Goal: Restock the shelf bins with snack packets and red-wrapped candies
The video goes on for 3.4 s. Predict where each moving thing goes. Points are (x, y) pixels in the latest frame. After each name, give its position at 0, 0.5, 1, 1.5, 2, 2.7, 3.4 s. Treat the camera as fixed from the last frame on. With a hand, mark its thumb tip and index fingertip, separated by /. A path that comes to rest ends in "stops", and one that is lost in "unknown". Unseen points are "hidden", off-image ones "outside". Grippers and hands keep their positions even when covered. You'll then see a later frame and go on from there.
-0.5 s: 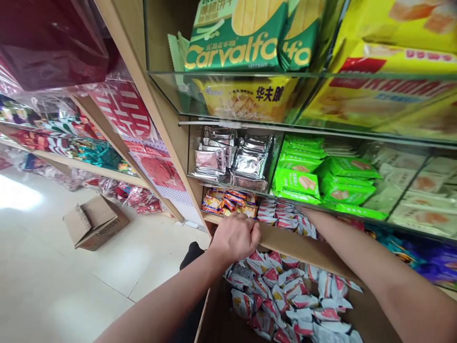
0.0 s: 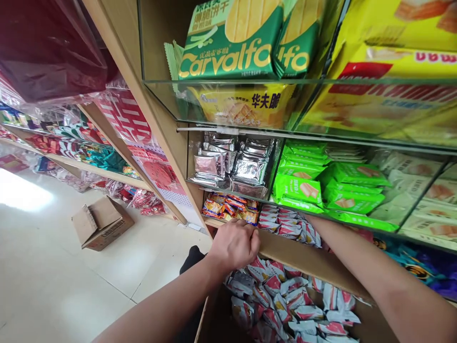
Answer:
open cardboard box of snack packets: (296, 310) outside outside outside outside stops
white and pink snack packet: hidden hidden hidden (309, 312) outside outside outside
left hand: (257, 232)/(251, 239) (258, 233)/(251, 239) (259, 236)/(249, 238) (266, 256)/(274, 242) outside outside outside

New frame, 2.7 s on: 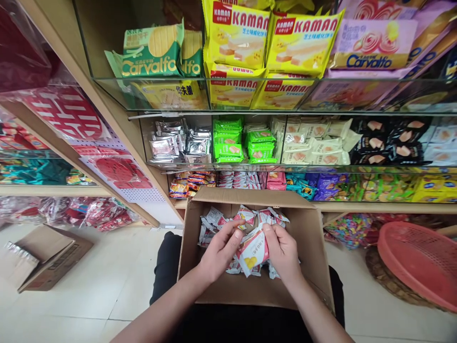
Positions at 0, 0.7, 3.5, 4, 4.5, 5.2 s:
open cardboard box of snack packets: (254, 251) (254, 251) (241, 236) (249, 240) (253, 248) (253, 253)
white and pink snack packet: (253, 250) (249, 234) hidden hidden hidden hidden
left hand: (244, 234)/(249, 230) (246, 232)/(244, 224) (206, 191)/(208, 196) (206, 191)/(209, 194) (206, 190)/(208, 194) (204, 190)/(208, 180)
right hand: (264, 228)/(269, 244) (250, 244)/(248, 235) unknown

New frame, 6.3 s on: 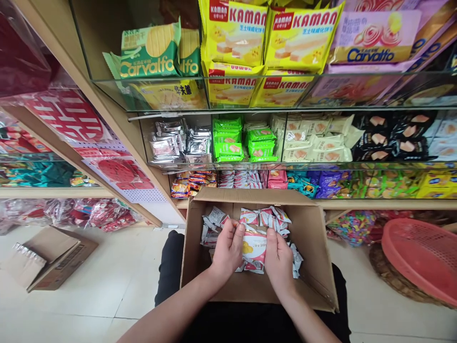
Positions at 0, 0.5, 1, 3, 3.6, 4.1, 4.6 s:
open cardboard box of snack packets: (257, 250) (257, 250) (257, 250) (247, 236) (252, 244) (256, 251) (257, 248)
left hand: (244, 225)/(242, 233) (259, 243)/(256, 233) (261, 242)/(253, 226) (210, 189)/(210, 194) (210, 188)/(210, 194) (212, 188)/(208, 194) (211, 189)/(214, 184)
right hand: (270, 232)/(261, 237) (275, 231)/(263, 231) (262, 229)/(262, 213) (243, 171)/(245, 172) (249, 198)/(248, 197) (261, 244)/(255, 239) (265, 251)/(255, 243)

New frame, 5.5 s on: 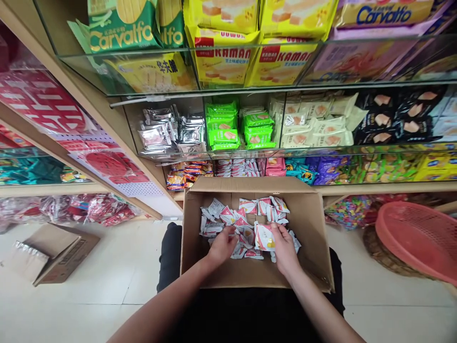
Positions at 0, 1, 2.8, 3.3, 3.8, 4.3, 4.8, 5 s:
open cardboard box of snack packets: (255, 235) (255, 235) (252, 238) (246, 232) (251, 233) (254, 238) stops
white and pink snack packet: hidden hidden hidden hidden hidden hidden (249, 236) (250, 225)
left hand: (243, 233)/(240, 229) (248, 223)/(245, 229) (212, 180)/(210, 186) (211, 180)/(209, 187) (211, 180)/(209, 186) (212, 180)/(209, 187) (211, 178)/(209, 183) (218, 194)/(223, 186)
right hand: (271, 224)/(268, 225) (269, 230)/(277, 244) (247, 169)/(251, 173) unknown

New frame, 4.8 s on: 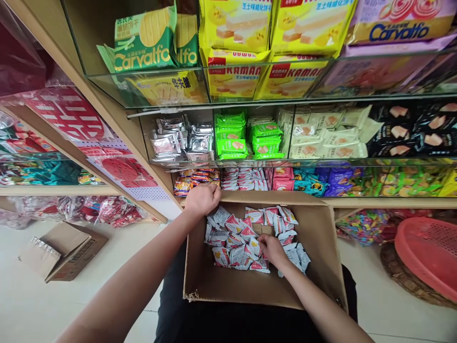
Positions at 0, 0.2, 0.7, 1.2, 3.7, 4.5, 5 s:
open cardboard box of snack packets: (263, 252) (262, 250) (262, 250) (262, 250) (250, 241) (259, 246) (260, 249)
white and pink snack packet: (254, 247) (257, 236) (259, 247) (258, 242) hidden hidden hidden
left hand: (218, 186)/(216, 191) (225, 203)/(230, 195) (250, 232)/(248, 246) (241, 227)/(242, 237) (212, 190)/(211, 197) (211, 189)/(209, 197) (213, 195)/(217, 193)
right hand: (261, 243)/(257, 242) (266, 237)/(265, 236) (270, 236)/(267, 244) (266, 242)/(264, 230) unknown

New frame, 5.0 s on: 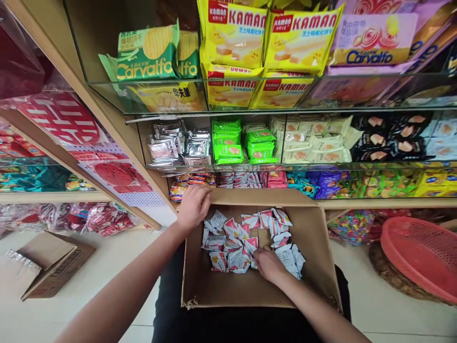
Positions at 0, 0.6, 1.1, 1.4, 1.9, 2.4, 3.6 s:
white and pink snack packet: hidden (257, 250) (256, 249) (259, 250) (253, 265) (259, 250) (258, 255)
left hand: (211, 199)/(215, 197) (252, 234)/(247, 235) (245, 225)/(237, 241) (246, 221)/(237, 239) (253, 247)/(255, 242) (250, 228)/(253, 233) (246, 243)/(245, 228)

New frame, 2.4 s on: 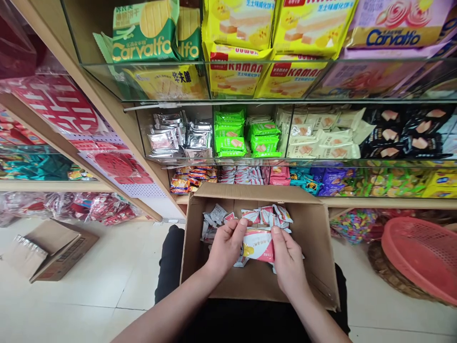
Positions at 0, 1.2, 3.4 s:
left hand: (249, 223)/(252, 228) (244, 238)/(244, 223) (209, 187)/(209, 190)
right hand: (273, 231)/(262, 227) (268, 234)/(267, 246) (235, 180)/(239, 177)

